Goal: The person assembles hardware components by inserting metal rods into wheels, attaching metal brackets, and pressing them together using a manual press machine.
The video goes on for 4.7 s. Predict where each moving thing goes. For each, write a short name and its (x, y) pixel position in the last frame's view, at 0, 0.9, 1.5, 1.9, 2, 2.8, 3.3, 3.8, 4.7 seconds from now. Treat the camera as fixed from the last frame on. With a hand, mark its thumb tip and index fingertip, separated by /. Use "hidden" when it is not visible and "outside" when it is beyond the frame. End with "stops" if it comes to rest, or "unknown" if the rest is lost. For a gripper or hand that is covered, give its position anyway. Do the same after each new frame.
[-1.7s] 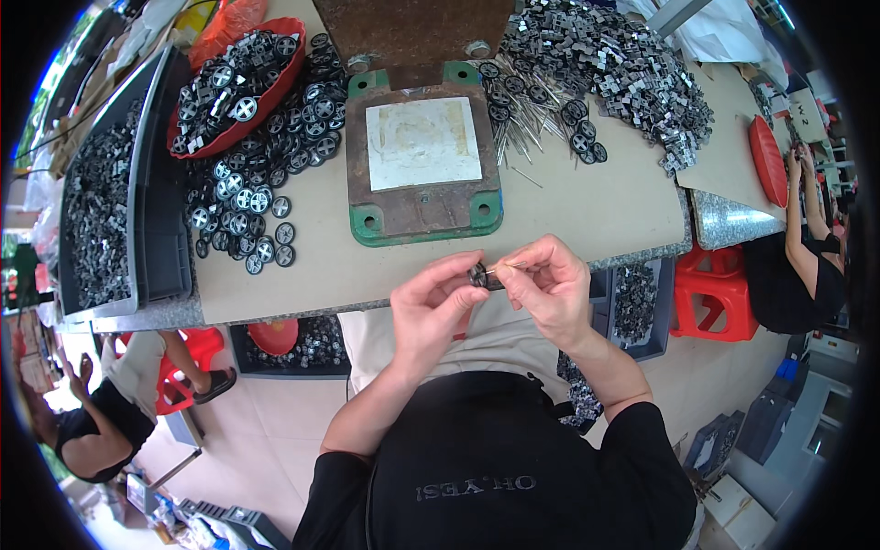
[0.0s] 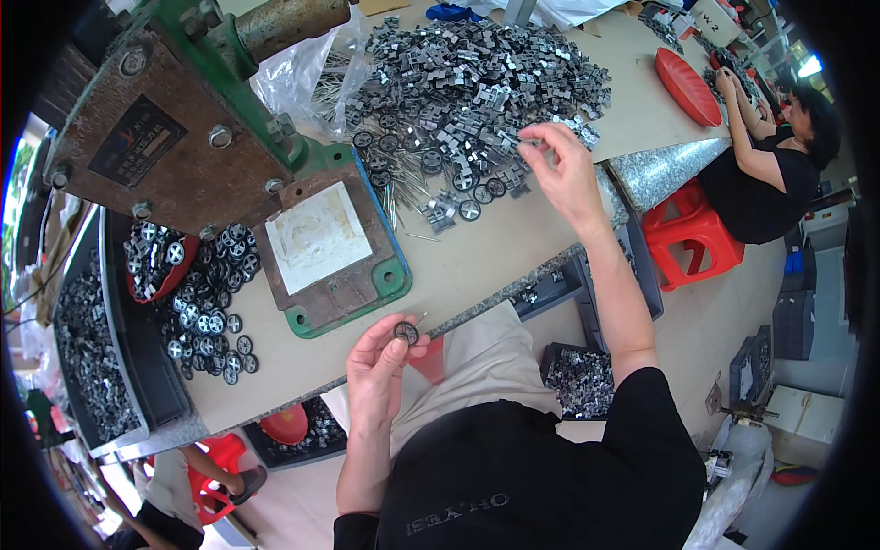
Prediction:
gray metal bracket: (527, 146) (454, 280) (445, 286) (443, 286) (448, 290) (448, 286) (438, 287) (433, 288) (439, 301)
left hand: (398, 340)/(399, 314) (406, 339)/(401, 311) (408, 344)/(394, 316) stops
right hand: (521, 150)/(525, 135) (454, 306)/(441, 265) (444, 309)/(437, 281) (446, 309)/(435, 280) (448, 311)/(437, 282) (450, 312)/(441, 284) (437, 311)/(434, 290) (432, 317)/(430, 299) (443, 316)/(432, 299)

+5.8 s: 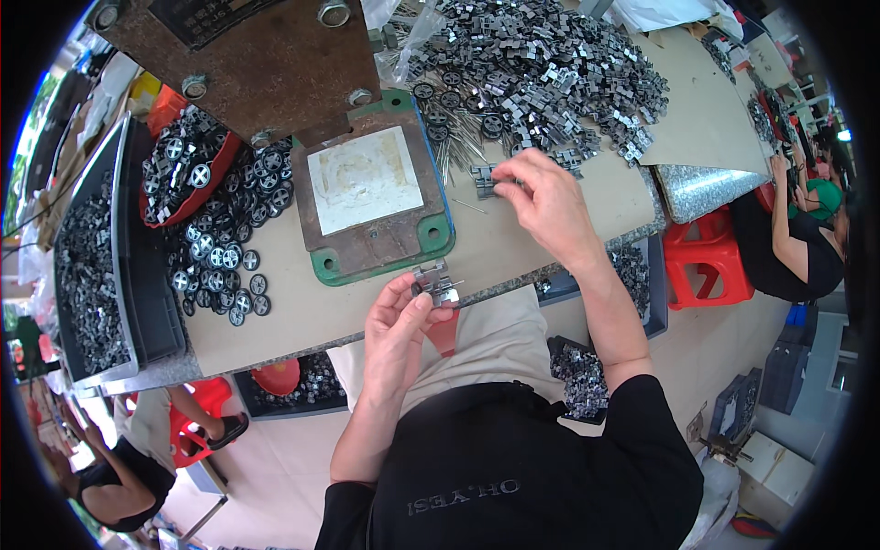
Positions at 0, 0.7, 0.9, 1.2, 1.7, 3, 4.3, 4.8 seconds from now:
black spoked wheel: (418, 291) (420, 289) (423, 289) (419, 291) (422, 294) (367, 235) (374, 167) hidden
gray metal bracket: (437, 285) (439, 283) (442, 281) (438, 282) (438, 282) (374, 229) (357, 157) (345, 170)
black spoked wheel: hidden (518, 190) (518, 189) (499, 207) (466, 271) (374, 221) (359, 149) (345, 164)
left hand: (419, 294)/(421, 268) (419, 293)/(423, 268) (421, 291)/(425, 268) (419, 296)/(422, 270) (432, 303)/(423, 269) (392, 247)/(381, 224) (371, 170)/(352, 159) (365, 174)/(346, 163)
right hand: (502, 189)/(501, 177) (528, 200)/(523, 178) (527, 202)/(520, 178) (513, 223)/(497, 190) (480, 283)/(458, 255) (438, 258)/(430, 219) unknown

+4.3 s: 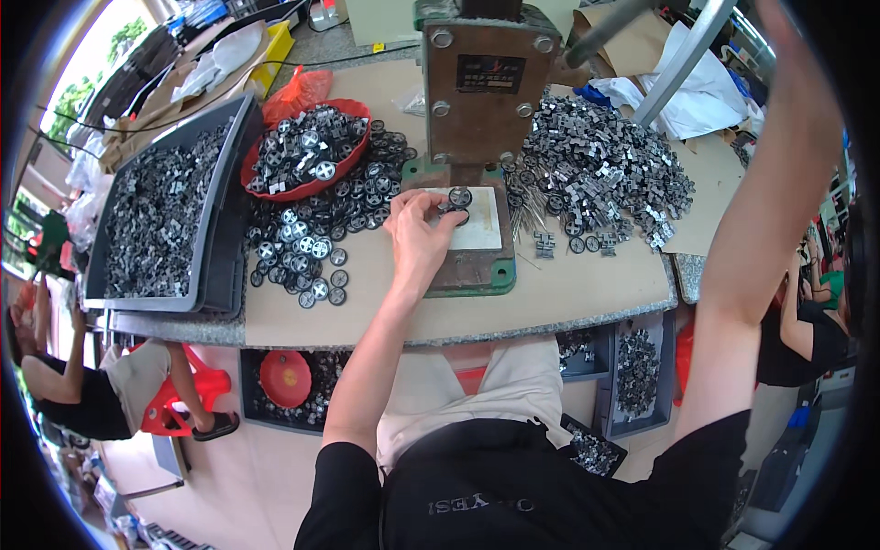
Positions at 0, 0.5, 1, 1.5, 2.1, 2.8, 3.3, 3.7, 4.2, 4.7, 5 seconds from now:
gray metal bracket: (448, 205) (437, 212) (284, 131) hidden hidden hidden hidden hidden hidden hidden hidden
wheel and bracket assembly: hidden hidden hidden hidden (355, 248) (302, 144) hidden hidden hidden hidden hidden
wheel and bracket assembly: hidden hidden hidden hidden hidden (367, 188) (372, 191) (375, 194) (304, 113) hidden hidden
left hand: (458, 218)/(443, 205) (453, 219)/(438, 207) (286, 143)/(264, 130) (321, 218)/(306, 206) (348, 235)/(342, 223) (307, 144)/(304, 137) (372, 209)/(367, 186) (374, 213)/(361, 177) (314, 120)/(296, 107) (354, 247)/(342, 231) (354, 252)/(341, 238)

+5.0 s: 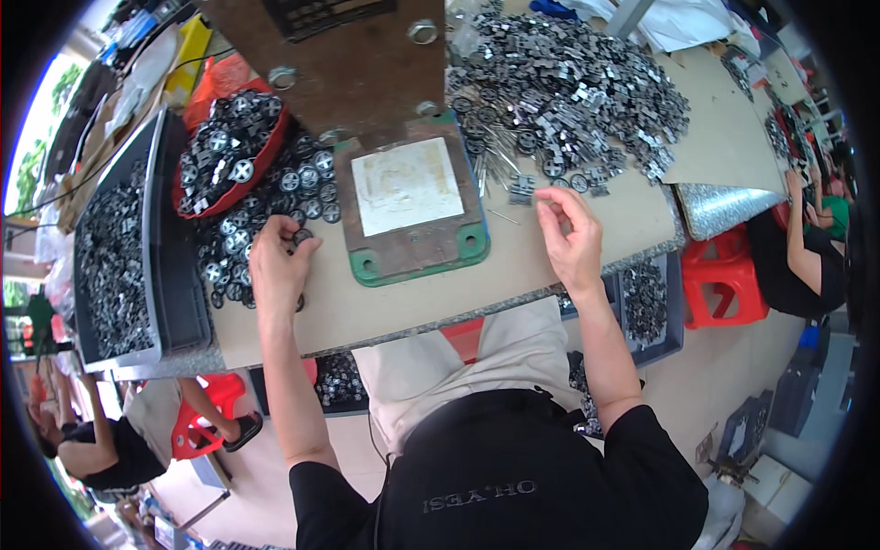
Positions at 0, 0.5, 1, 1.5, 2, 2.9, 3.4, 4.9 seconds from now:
black and silver spoked wheel: (303, 239) (413, 304) (466, 303) (471, 304) (471, 304) (463, 295) (471, 297) (467, 303)
thin metal rod: (503, 216) (512, 218) (484, 285) (474, 296) (491, 297) (485, 282) (495, 285) (488, 289)
gray metal bracket: (521, 190) (521, 190) (521, 190) (521, 190) (521, 190) (531, 182) (547, 229) (517, 266)
left hand: (311, 238)/(295, 226) (399, 306)/(405, 277) (451, 309)/(460, 278) (457, 311)/(463, 280) (463, 315)/(463, 281) (455, 304)/(456, 273) (466, 307)/(466, 276) (472, 315)/(465, 286)
right hand: (542, 206)/(539, 194) (520, 217)/(519, 214) (496, 283)/(488, 274) (489, 289)/(485, 282) (492, 301)/(492, 295) (536, 191)/(538, 169) (540, 238)/(543, 222) (515, 284)/(511, 265)

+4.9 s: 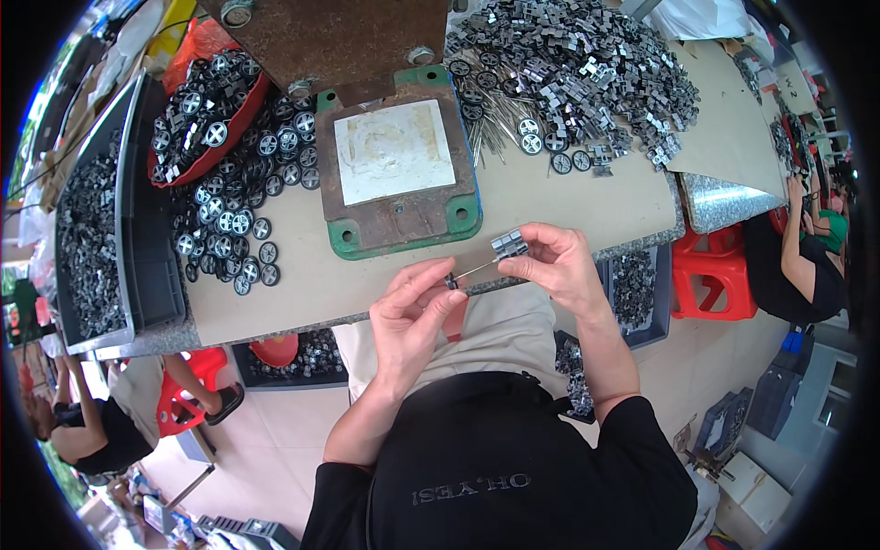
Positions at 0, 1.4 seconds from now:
right hand: (504, 263)/(500, 243) (493, 279)/(489, 266)

